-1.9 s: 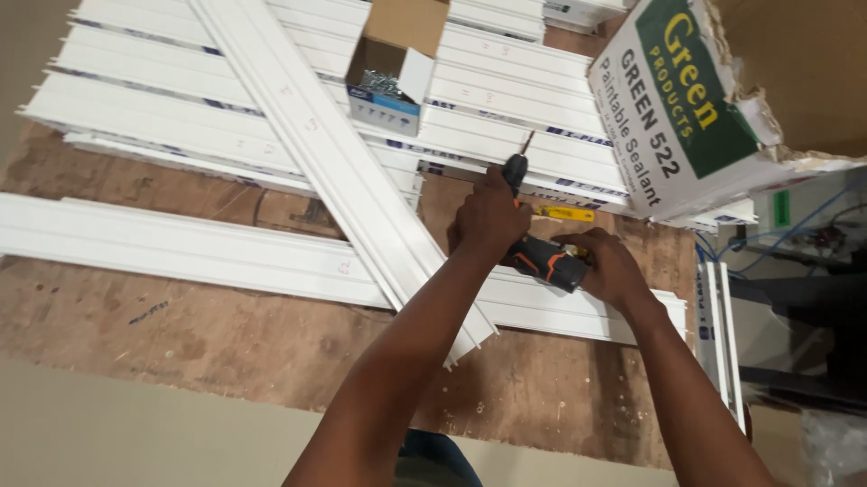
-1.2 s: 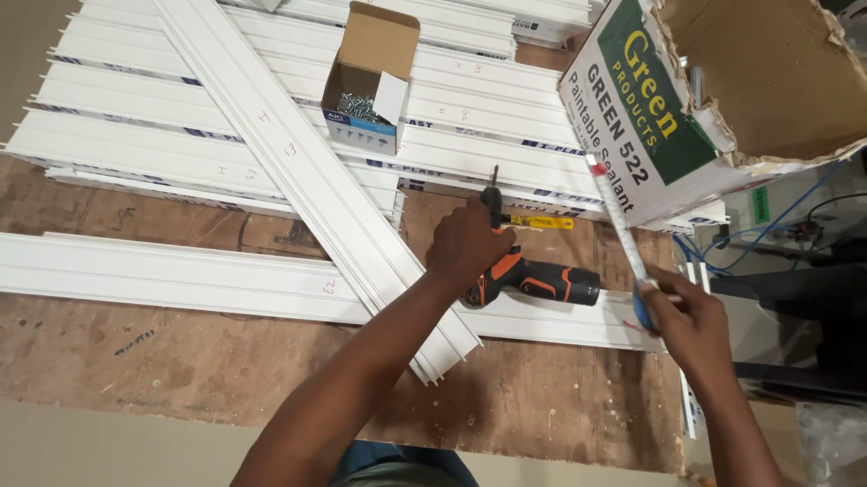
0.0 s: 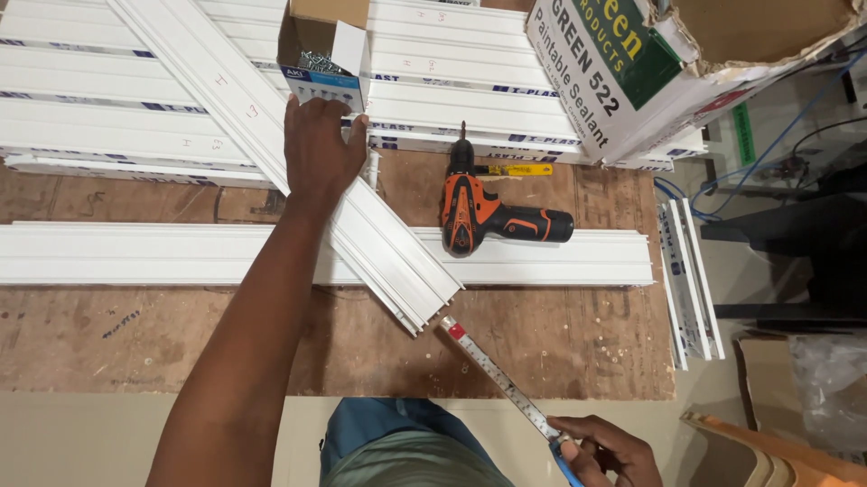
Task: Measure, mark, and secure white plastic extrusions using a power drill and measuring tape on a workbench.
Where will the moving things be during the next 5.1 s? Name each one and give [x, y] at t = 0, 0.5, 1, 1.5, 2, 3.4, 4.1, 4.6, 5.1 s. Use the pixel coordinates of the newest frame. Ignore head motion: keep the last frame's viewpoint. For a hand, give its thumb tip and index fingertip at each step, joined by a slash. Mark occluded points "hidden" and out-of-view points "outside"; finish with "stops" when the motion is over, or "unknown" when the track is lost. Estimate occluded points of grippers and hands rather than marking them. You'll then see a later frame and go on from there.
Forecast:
blue and white tape measure: [566, 460] [555, 457] [544, 448] [506, 402] [469, 360] [464, 353] [600, 443] [488, 354] [479, 335]
left hand: [363, 118]/[349, 111] [360, 119]/[347, 118] [361, 118]/[347, 119] [360, 115]/[348, 118] [357, 116]/[344, 121] [356, 116]/[345, 118] [362, 111]/[351, 117] [351, 106]/[340, 104] [348, 192]/[332, 112]
right hand: [568, 441]/[560, 422] [554, 436]/[546, 419] [539, 424]/[531, 404] [500, 379]/[493, 367] [466, 338]/[460, 326] [464, 329]/[456, 322] [605, 422]/[596, 415] [491, 328]/[475, 325] [479, 307]/[464, 305]

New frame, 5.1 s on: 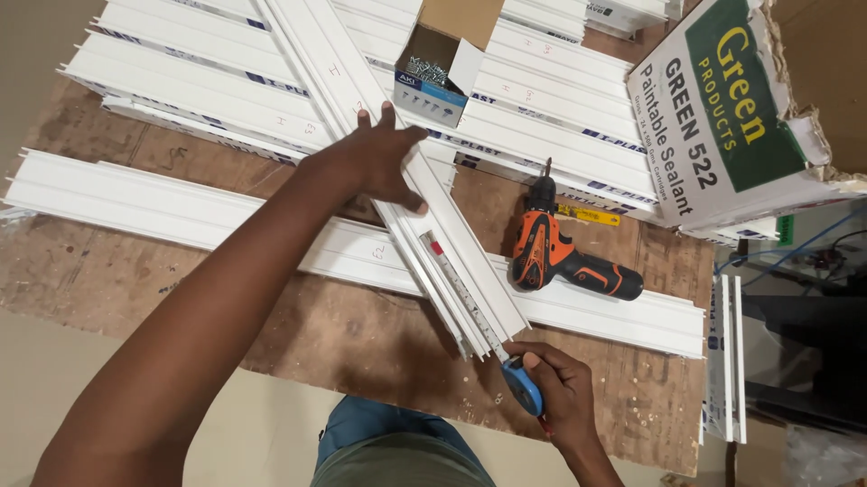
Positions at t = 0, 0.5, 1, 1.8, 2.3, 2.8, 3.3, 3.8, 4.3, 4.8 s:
orange and black cordless drill: [550, 250] [550, 250] [550, 250] [550, 250] [550, 250] [550, 250] [550, 250] [550, 250] [556, 224] [543, 183]
blue and white tape measure: [523, 386] [524, 379] [523, 382] [589, 406] hidden hidden hidden hidden hidden hidden
white plastic extrusion: [382, 156] [381, 145] [382, 147] [388, 149] [385, 142] stops
small metal screw: hidden hidden hidden hidden hidden hidden hidden [581, 167] [589, 153] [599, 137]
left hand: [423, 212]/[424, 128] [417, 219]/[428, 121] [418, 224]/[427, 123] [424, 225]/[432, 100] [423, 231]/[435, 116] [420, 230]/[438, 119] [420, 231]/[438, 123] stops
right hand: [528, 356]/[511, 348] [529, 349]/[513, 344] [531, 358]/[517, 345] [597, 389]/[583, 348] [443, 55]/[423, 37] [453, 80]/[450, 79] [474, 58]/[475, 50] [574, 172]/[581, 170] [595, 156]/[605, 150] [592, 118]/[606, 108]

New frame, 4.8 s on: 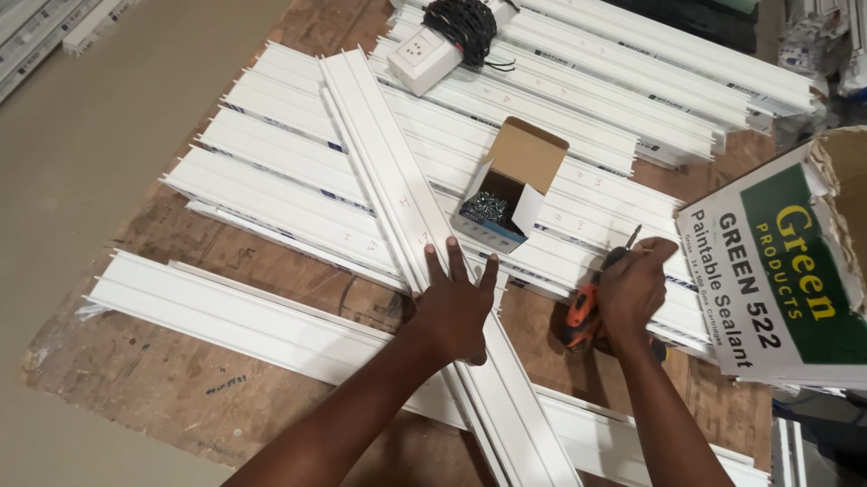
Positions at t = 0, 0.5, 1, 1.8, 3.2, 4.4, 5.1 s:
orange and black cordless drill: [588, 311] [593, 316] [593, 316] [584, 306] [583, 454] [583, 439] [588, 371]
small metal screw: [639, 269] [652, 257] [648, 249] [648, 235] [485, 367] [487, 359] [488, 356]
left hand: [468, 360]/[487, 255] [464, 354]/[484, 256] [462, 353]/[486, 257] [467, 355]/[485, 251] [471, 355]/[483, 252] [486, 363]/[484, 357] [483, 358]/[491, 355]
right hand: [633, 252]/[646, 245] [667, 248]/[675, 249] [658, 240]/[662, 234] [584, 341]/[609, 284] outside/[569, 393] [585, 483]/[571, 388] [572, 419]/[557, 355]

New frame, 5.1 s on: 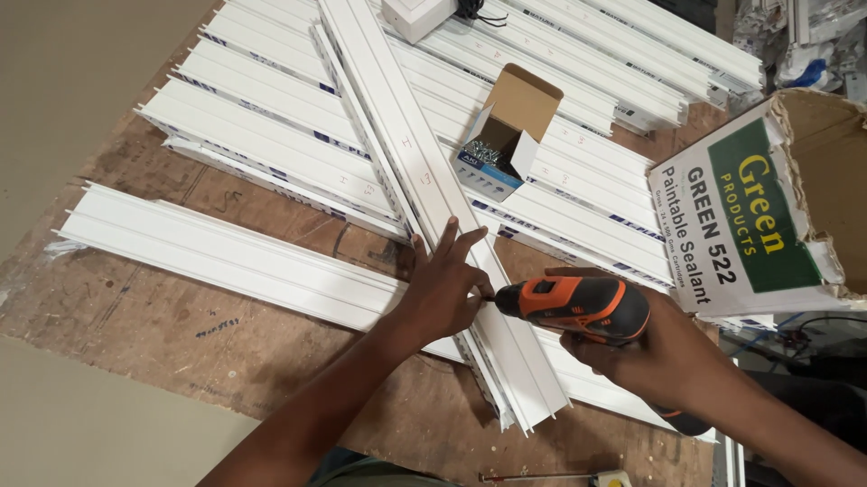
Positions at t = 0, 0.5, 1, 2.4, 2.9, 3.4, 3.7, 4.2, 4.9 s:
orange and black cordless drill: [580, 306] [570, 296] [573, 294] [553, 251] [552, 252] [551, 253] [551, 254] [549, 253] [544, 256]
left hand: [474, 304]/[482, 301] [466, 298]/[481, 300] [470, 300]/[482, 302] [585, 250]/[584, 240] [583, 251]/[581, 238] [581, 249]/[579, 236] [583, 250]/[580, 233] [581, 252]/[573, 236] [576, 256]/[570, 232]
right hand: [564, 348]/[551, 294] [566, 342]/[561, 307] [579, 342]/[569, 310] [534, 301]/[545, 271] [537, 300]/[551, 274] [537, 300]/[551, 268] [539, 301]/[552, 269] [539, 303]/[552, 269] [535, 300]/[542, 251]

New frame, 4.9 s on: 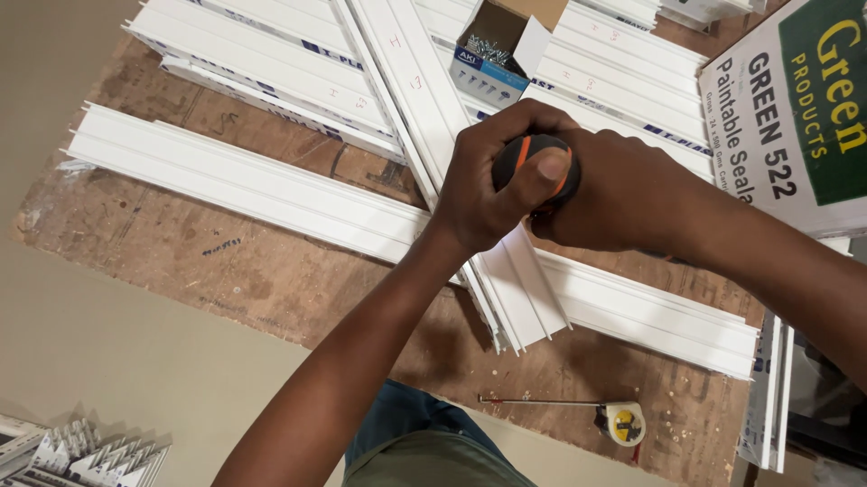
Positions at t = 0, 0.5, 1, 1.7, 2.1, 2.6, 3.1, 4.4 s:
orange and black cordless drill: [538, 172] [549, 212] [526, 239] [543, 206] [550, 210] [603, 123] [569, 105] [517, 101]
small metal screw: hidden hidden hidden hidden hidden [459, 130] [464, 148] [456, 147]
left hand: [564, 166]/[572, 140] outside [522, 50]/[532, 43] [517, 51]/[525, 44] [525, 14]/[530, 13] [458, 126]/[465, 111] [464, 158]/[473, 127] [433, 163]/[460, 113]
right hand: [528, 226]/[544, 170] [540, 248]/[511, 193] [559, 258]/[523, 198] [578, 231]/[529, 185] [574, 234]/[534, 180] [578, 197]/[546, 141] [537, 166]/[543, 129] [512, 163]/[517, 116]

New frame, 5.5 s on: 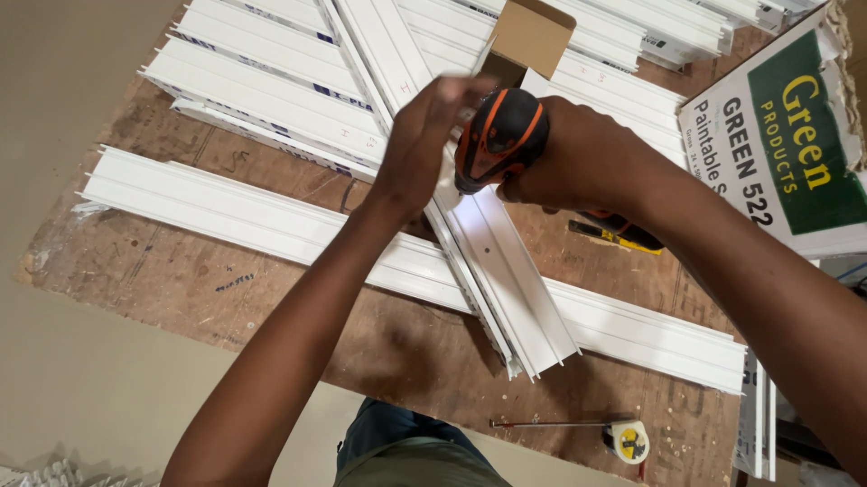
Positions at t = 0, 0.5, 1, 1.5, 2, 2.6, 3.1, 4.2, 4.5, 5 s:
orange and black cordless drill: [501, 138] [518, 138] [508, 139] [506, 141] [503, 144] [500, 148] [498, 145] [602, 164] [664, 313] [638, 363]
white plastic extrusion: [438, 149] [438, 149] [438, 149] [438, 149] [438, 149] [438, 149] [438, 149] [449, 151] [450, 156] [420, 137]
small metal screw: [488, 249] [488, 249] [488, 249] [488, 249] [488, 249] [488, 249] [488, 249] [488, 247] [480, 258] [462, 261]
small metal screw: hidden hidden hidden hidden hidden hidden hidden [463, 189] [457, 199] [443, 200]
left hand: [458, 91]/[486, 93] [536, 77]/[558, 109] [511, 75]/[539, 103] [505, 81]/[538, 105] [496, 93]/[534, 114] [494, 96]/[526, 126] [494, 84]/[526, 110] [457, 156]/[404, 133] [464, 169]/[403, 158] [429, 150]/[395, 158]
right hand: [499, 197]/[505, 167] [509, 195]/[522, 136] [508, 199]/[512, 161] [505, 202]/[509, 163] [503, 202]/[510, 141] [501, 205]/[513, 121] [501, 206]/[510, 126] [577, 235]/[554, 152] [663, 349]/[671, 264] [635, 403]/[669, 343]

